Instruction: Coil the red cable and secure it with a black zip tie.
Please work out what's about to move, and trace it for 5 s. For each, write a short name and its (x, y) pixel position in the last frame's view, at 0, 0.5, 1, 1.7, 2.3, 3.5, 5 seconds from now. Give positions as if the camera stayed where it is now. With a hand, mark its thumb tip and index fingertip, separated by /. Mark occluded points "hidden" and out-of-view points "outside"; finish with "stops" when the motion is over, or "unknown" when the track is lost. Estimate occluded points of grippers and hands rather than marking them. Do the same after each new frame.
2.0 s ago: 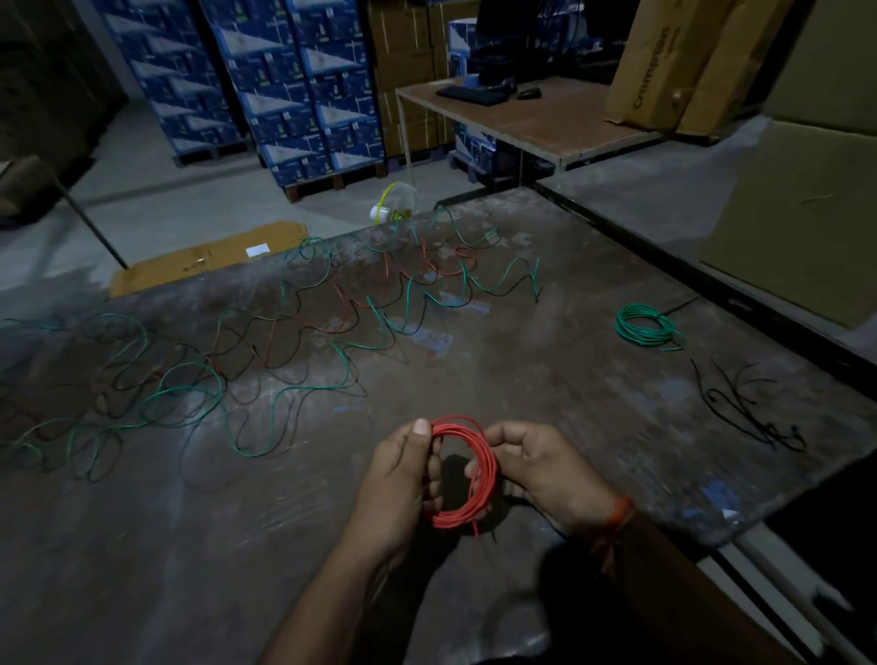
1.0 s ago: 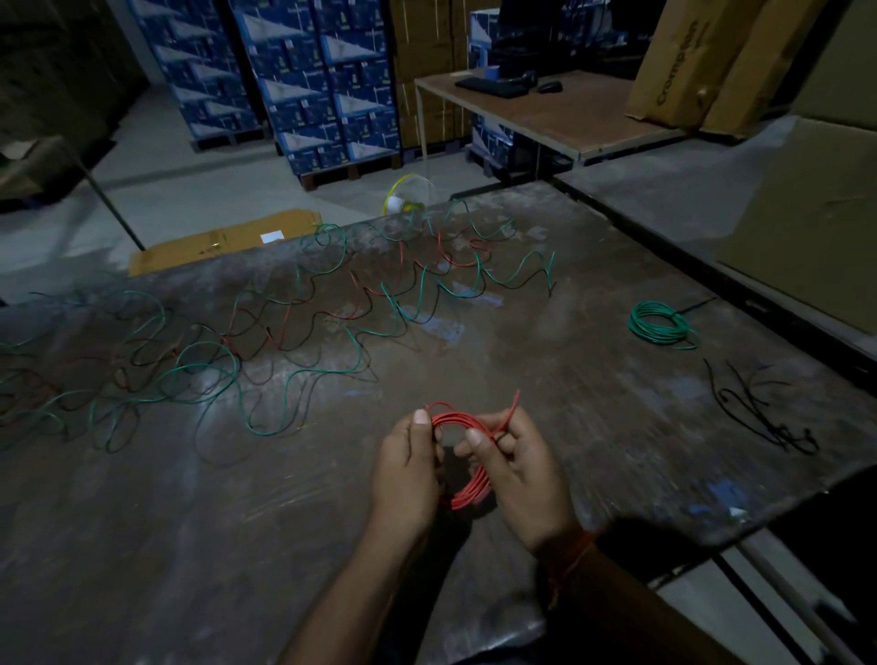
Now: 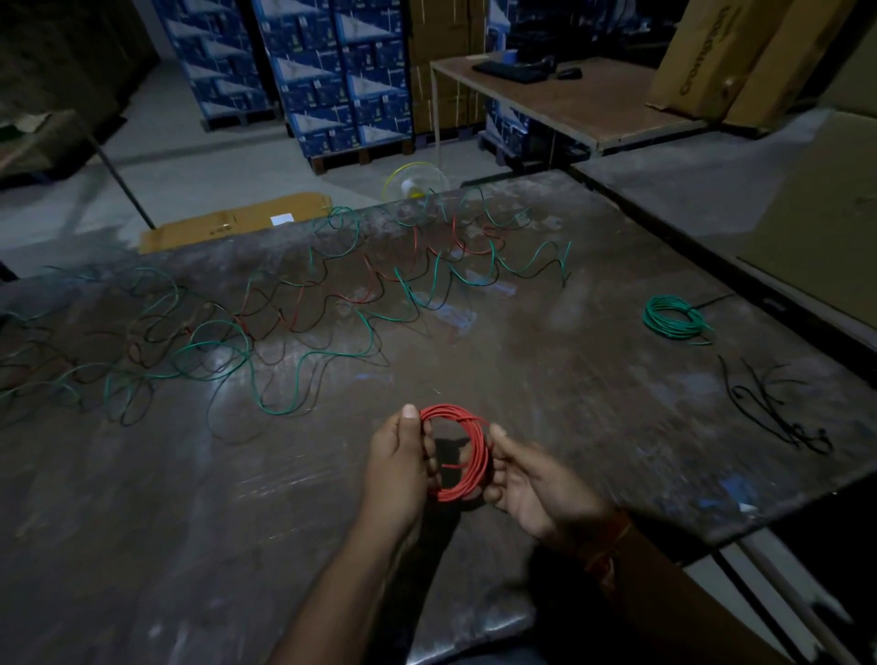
coiled red cable: (449, 452) (453, 449) (433, 444) (486, 429) (573, 422) (605, 397) (615, 426)
left hand: (410, 404)/(428, 433) (412, 405)/(434, 434) (387, 407)/(413, 435) (438, 391)/(467, 414) (527, 385)/(559, 409) (573, 352)/(606, 379) (600, 388)/(598, 396)
right hand: (477, 430)/(457, 454) (477, 442)/(464, 424) (433, 478)/(434, 442) (485, 439)/(508, 401) (631, 414)/(625, 435) (626, 399)/(609, 410) (640, 406)/(629, 396)

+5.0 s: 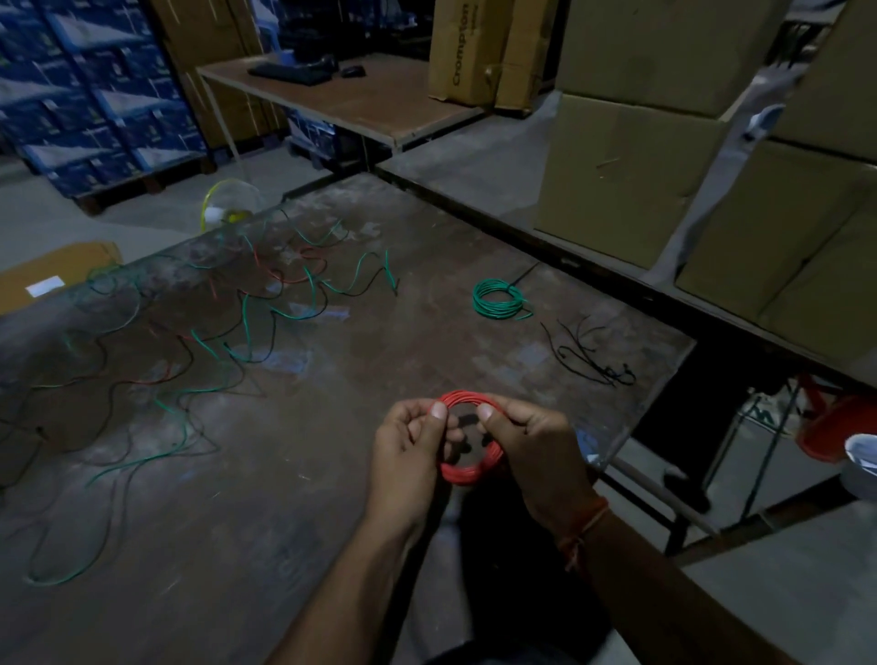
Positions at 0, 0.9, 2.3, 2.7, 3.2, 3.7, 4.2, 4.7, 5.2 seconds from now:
coiled red cable: (467, 437) (510, 396) (491, 441) (467, 435) (461, 436) (451, 431) (448, 436) (454, 437) (466, 439)
black zip tie: hidden hidden (488, 368) (472, 376) (450, 400) (452, 407) (455, 412) (460, 371) (462, 361)
left hand: (442, 405)/(445, 412) (485, 363)/(486, 371) (470, 396)/(474, 411) (449, 388)/(449, 398) (445, 391)/(449, 395) (426, 384)/(437, 397) (424, 388)/(438, 407) (438, 389)/(442, 398) (450, 397)/(450, 411)
right hand: (483, 409)/(471, 403) (566, 376)/(575, 378) (481, 364)/(474, 376) (461, 385)/(462, 410) (463, 429)/(448, 415) (478, 432)/(461, 432) (475, 435)/(468, 440) (468, 381)/(458, 353) (467, 360)/(456, 354)

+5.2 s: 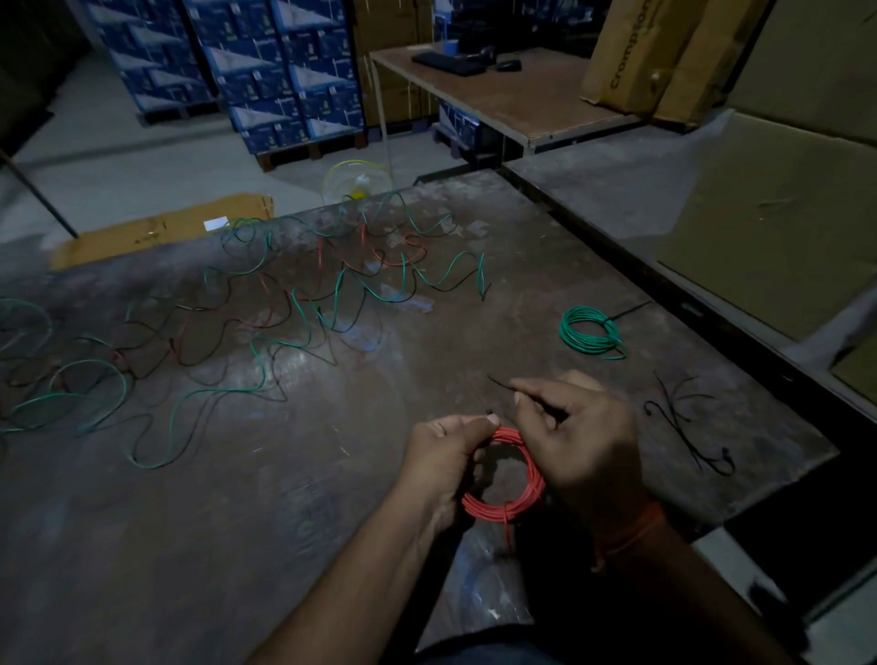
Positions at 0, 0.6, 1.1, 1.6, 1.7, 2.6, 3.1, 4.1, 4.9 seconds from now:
coiled red cable: (500, 473) (500, 473) (500, 472) (499, 473) (499, 473) (501, 476) (500, 475) (510, 489) (508, 493)
black zip tie: (518, 392) (510, 404) (507, 405) (505, 406) (505, 406) (504, 411) (497, 411) (515, 424) (524, 390)
left hand: (497, 424)/(491, 438) (500, 420)/(500, 431) (500, 420)/(501, 428) (500, 419)/(501, 428) (498, 419)/(499, 427) (502, 419)/(503, 431) (498, 417)/(499, 428) (517, 431)/(520, 438) (511, 432)/(517, 443)
right hand: (521, 394)/(511, 383) (531, 403)/(512, 397) (528, 405)/(510, 401) (529, 407)/(509, 402) (529, 407)/(509, 403) (509, 419)/(508, 418) (510, 418)/(509, 419) (510, 396)/(520, 425) (545, 337)/(538, 350)

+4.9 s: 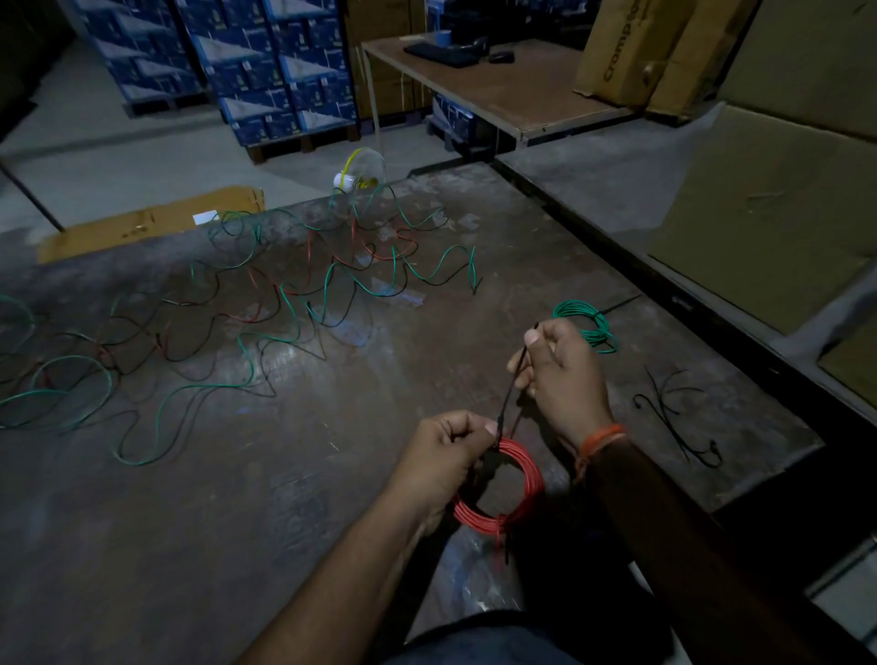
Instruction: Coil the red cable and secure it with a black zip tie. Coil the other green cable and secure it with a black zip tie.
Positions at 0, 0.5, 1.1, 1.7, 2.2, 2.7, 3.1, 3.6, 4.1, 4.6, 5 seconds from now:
coiled red cable: (496, 487) (486, 488) (487, 474) (498, 454) (592, 423) (620, 359) (605, 352) stops
black zip tie: (513, 384) (506, 385) (501, 382) (500, 373) (653, 349) (667, 326) (655, 304) (645, 326) stops
long green cable: (169, 395) (169, 395) (169, 395) (169, 395) (169, 395) (169, 395) (169, 395) (169, 395) (169, 395) (207, 399) (214, 441)
left hand: (500, 426)/(506, 436) (496, 424)/(499, 440) (496, 423)/(498, 441) (503, 405)/(507, 416) (598, 403)/(580, 391) (620, 374)/(603, 340) (617, 369)/(591, 344) (550, 347)/(535, 330) (346, 351)/(339, 342) (288, 365)/(280, 352) (249, 407)/(232, 384)
right hand: (534, 331)/(527, 344) (520, 329)/(516, 341) (517, 314)/(516, 319) (521, 331)/(515, 358) (628, 390)/(627, 391) (658, 341)/(662, 355) (634, 340)/(645, 341) (592, 326)/(586, 318) (447, 283)/(451, 265) (379, 316)/(366, 314) (382, 363)/(365, 347)

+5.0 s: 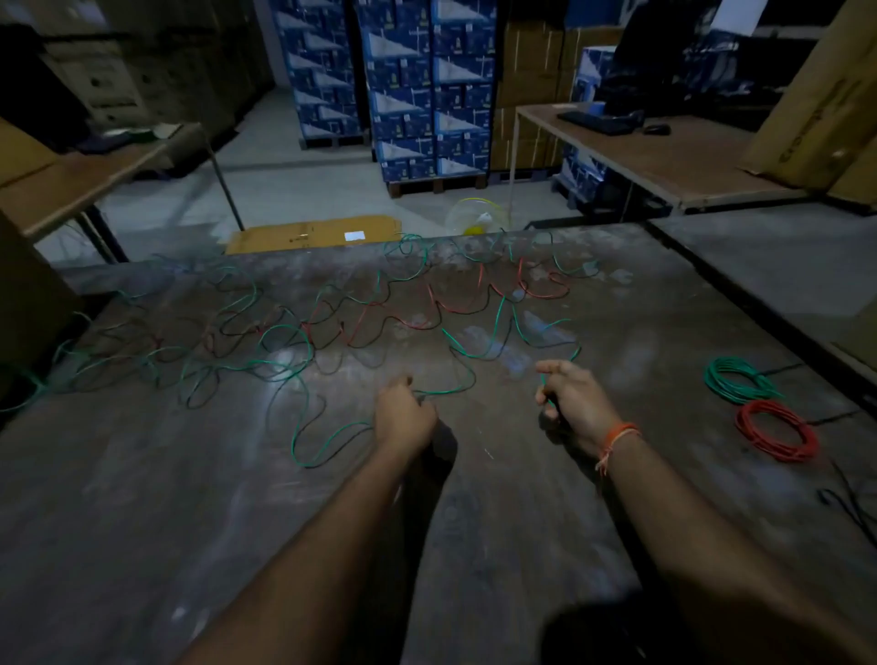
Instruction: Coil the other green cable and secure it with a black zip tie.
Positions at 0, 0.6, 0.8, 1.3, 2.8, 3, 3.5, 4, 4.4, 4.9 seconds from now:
long green cable: (354, 425) (348, 564) (364, 527) (367, 511) outside outside outside outside outside outside
left hand: (423, 400)/(409, 377) outside (445, 655)/(461, 642) (278, 532)/(299, 521) outside outside (280, 664)/(282, 654) outside/(313, 644) outside/(136, 636) outside
right hand: (551, 388)/(537, 370) (630, 543)/(624, 556) (629, 570)/(606, 544) (484, 495)/(490, 460) outside outside outside/(452, 624) (481, 640)/(466, 591) (454, 657)/(430, 600) outside

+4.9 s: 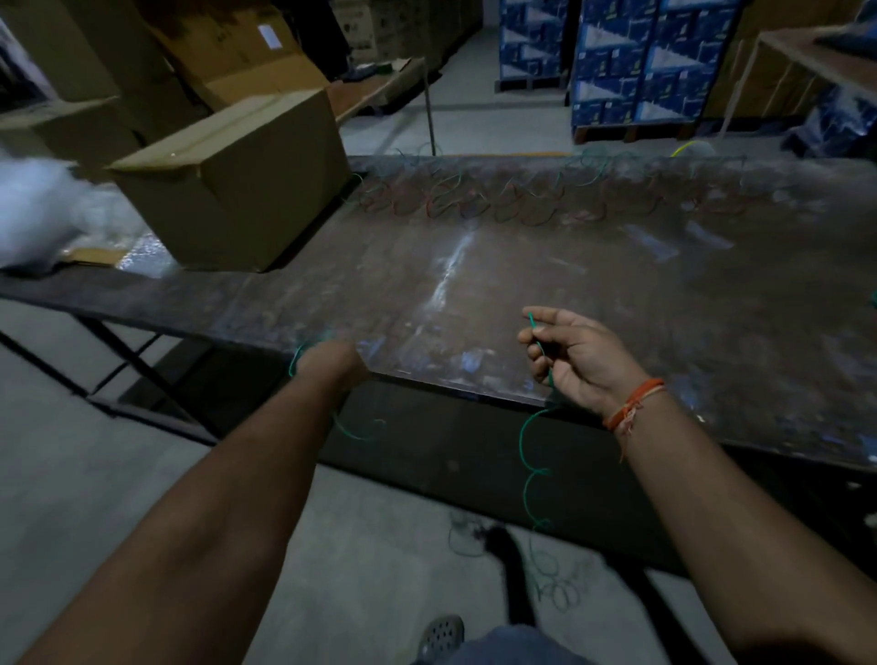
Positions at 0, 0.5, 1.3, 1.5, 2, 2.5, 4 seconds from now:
long green cable: (532, 528) (526, 584) (587, 582) (597, 570) (564, 547) (541, 521) (539, 531)
left hand: (359, 370)/(350, 364) (594, 454)/(603, 429) (583, 338)/(565, 339) (607, 349)/(625, 368) (521, 284)/(539, 298) (513, 321)/(536, 336) (540, 370)/(548, 384)
right hand: (531, 336)/(523, 312) (589, 333)/(581, 304) (676, 376)/(655, 374) (671, 355)/(649, 355) (590, 405)/(585, 420) (558, 392)/(549, 387) (573, 370)/(560, 388)

